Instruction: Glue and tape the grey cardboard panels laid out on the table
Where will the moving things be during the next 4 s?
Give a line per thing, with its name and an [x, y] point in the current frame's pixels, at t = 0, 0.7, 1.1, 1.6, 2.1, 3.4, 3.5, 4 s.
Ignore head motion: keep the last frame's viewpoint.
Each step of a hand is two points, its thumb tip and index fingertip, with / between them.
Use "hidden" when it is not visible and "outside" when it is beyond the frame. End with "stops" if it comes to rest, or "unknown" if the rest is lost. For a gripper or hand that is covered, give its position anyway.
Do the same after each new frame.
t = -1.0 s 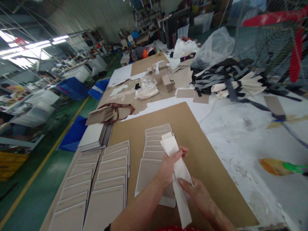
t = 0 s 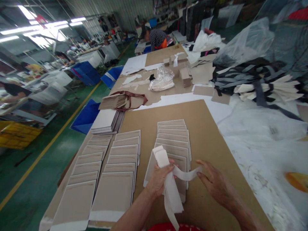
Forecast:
bundle of white fabric strips: [168, 180] [136, 191] [118, 181] [145, 181] [149, 175] [158, 169] stops
white fabric strip: [186, 175] [105, 198] [136, 173] [147, 157] [148, 154] [157, 151] stops
left hand: [175, 166]/[173, 163] [143, 180]/[147, 180] [120, 166]/[126, 165] [147, 176]/[151, 176] [151, 168]/[156, 158] [152, 167]/[158, 160] stops
right hand: [197, 173]/[194, 165] [149, 192]/[152, 191] [163, 172]/[167, 177] [161, 156]/[163, 162] [162, 157]/[164, 162] [183, 161]/[184, 165] stops

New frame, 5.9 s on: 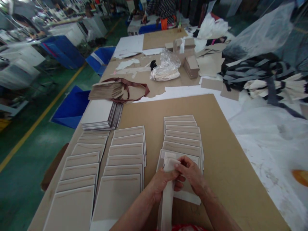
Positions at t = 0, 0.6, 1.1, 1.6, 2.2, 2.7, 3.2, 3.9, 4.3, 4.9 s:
bundle of white fabric strips: [168, 186] [166, 180] [170, 165] [171, 165] [169, 161] [169, 162] [170, 160] stops
white fabric strip: hidden [172, 175] [179, 155] [177, 153] [175, 149] [175, 149] [175, 148] [180, 149] [181, 147] [182, 146]
left hand: [180, 171]/[181, 172] [175, 165]/[174, 164] [167, 167]/[172, 158] [169, 164]/[171, 163] [166, 163]/[169, 156] [165, 163]/[169, 153] [167, 165]/[170, 148] [165, 163]/[169, 149] [163, 161]/[169, 149] [162, 160]/[169, 150]
right hand: [176, 162]/[179, 167] [179, 161]/[177, 160] [174, 148]/[174, 150] [172, 147]/[172, 148] [171, 144]/[171, 145] [172, 145]/[171, 145] [173, 145]/[172, 145] [186, 151]/[184, 147] [195, 150]/[196, 150] [195, 149]/[199, 150]

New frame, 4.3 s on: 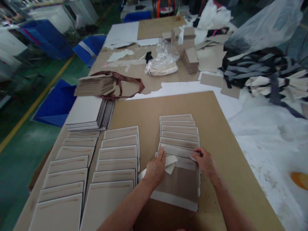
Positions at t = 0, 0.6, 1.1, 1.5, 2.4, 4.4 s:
bundle of white fabric strips: [166, 164] [166, 163] [165, 162] [163, 184] [166, 186] hidden
left hand: [159, 165]/[164, 152] [158, 164]/[165, 153] [157, 166]/[164, 153] [177, 168]/[175, 170] [177, 171]/[176, 173] unknown
right hand: [193, 153]/[193, 153] [193, 152]/[197, 152] [207, 151]/[208, 152] [169, 163]/[172, 164] [171, 165]/[174, 170] [195, 150]/[195, 150]

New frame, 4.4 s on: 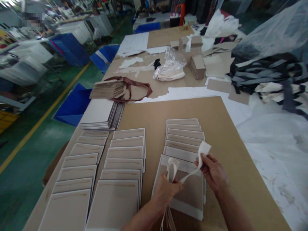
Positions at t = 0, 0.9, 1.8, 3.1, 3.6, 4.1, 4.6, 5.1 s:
bundle of white fabric strips: hidden [176, 187] [172, 167] [155, 187] [155, 188] [152, 197] [165, 175] [171, 164]
white fabric strip: [198, 164] [185, 186] [195, 156] [210, 200] [212, 204] [214, 209] [200, 171] [179, 152]
grey cardboard panel: [180, 186] [180, 186] [180, 186] [180, 184] [180, 185] [181, 196] stops
grey cardboard panel: [183, 155] [183, 155] [183, 155] [185, 156] [185, 156] [183, 164] [186, 165] [186, 165]
right hand: [201, 154]/[201, 155] [182, 165]/[181, 170] [187, 151]/[188, 151] [212, 190]/[208, 192] unknown

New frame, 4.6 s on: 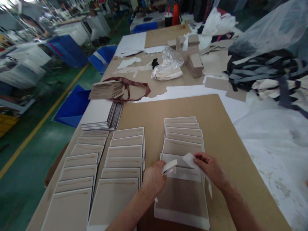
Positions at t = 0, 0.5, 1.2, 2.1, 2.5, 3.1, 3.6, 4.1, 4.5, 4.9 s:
bundle of white fabric strips: [165, 172] [170, 161] [170, 156] [170, 154] [171, 154] [172, 156] [171, 157] [170, 157] [164, 178] [165, 177]
white fabric strip: [198, 167] [178, 149] [179, 149] [183, 146] stops
left hand: [162, 174]/[166, 169] [166, 162]/[170, 158] [167, 160]/[169, 145] [165, 158]/[170, 147] [165, 160]/[169, 145] [166, 161]/[171, 143] [166, 161]/[171, 145] [166, 162]/[170, 146] [169, 155]/[174, 159] [176, 159]/[177, 161]
right hand: [194, 159]/[192, 158] [173, 143]/[173, 145] [173, 142]/[174, 145] [196, 148]/[196, 146] [196, 146]/[197, 145] [196, 146]/[197, 144] [205, 144]/[207, 143] [203, 148]/[208, 149] [184, 154]/[183, 158] [176, 153]/[174, 157]

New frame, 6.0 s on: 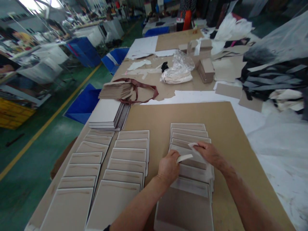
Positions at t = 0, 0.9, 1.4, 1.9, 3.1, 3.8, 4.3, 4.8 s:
bundle of white fabric strips: [179, 160] [174, 157] [162, 178] [161, 181] [163, 169] [162, 169] [161, 173] [161, 177]
white fabric strip: [201, 153] [188, 144] [220, 193] [215, 200] [217, 174] [214, 181] stops
grey cardboard panel: [185, 207] [185, 207] [185, 206] [186, 208] [184, 214] [185, 215] [186, 217] [186, 218]
grey cardboard panel: [190, 174] [190, 174] [189, 172] [190, 174] [188, 179] [187, 181] [187, 183] [187, 183]
grey cardboard panel: [192, 160] [192, 160] [189, 157] [190, 159] [190, 165] [189, 166] [189, 168] [189, 169]
left hand: [178, 162]/[182, 159] [170, 159]/[173, 155] [165, 168]/[169, 158] [165, 166]/[168, 161] [168, 158]/[172, 149] [168, 156]/[171, 153] [167, 159]/[171, 155] [167, 162]/[171, 159]
right hand: [193, 146]/[193, 150] [182, 139]/[185, 141] [220, 180]/[218, 185] [218, 183]/[213, 186] [216, 161]/[214, 161] [215, 165]/[213, 171] stops

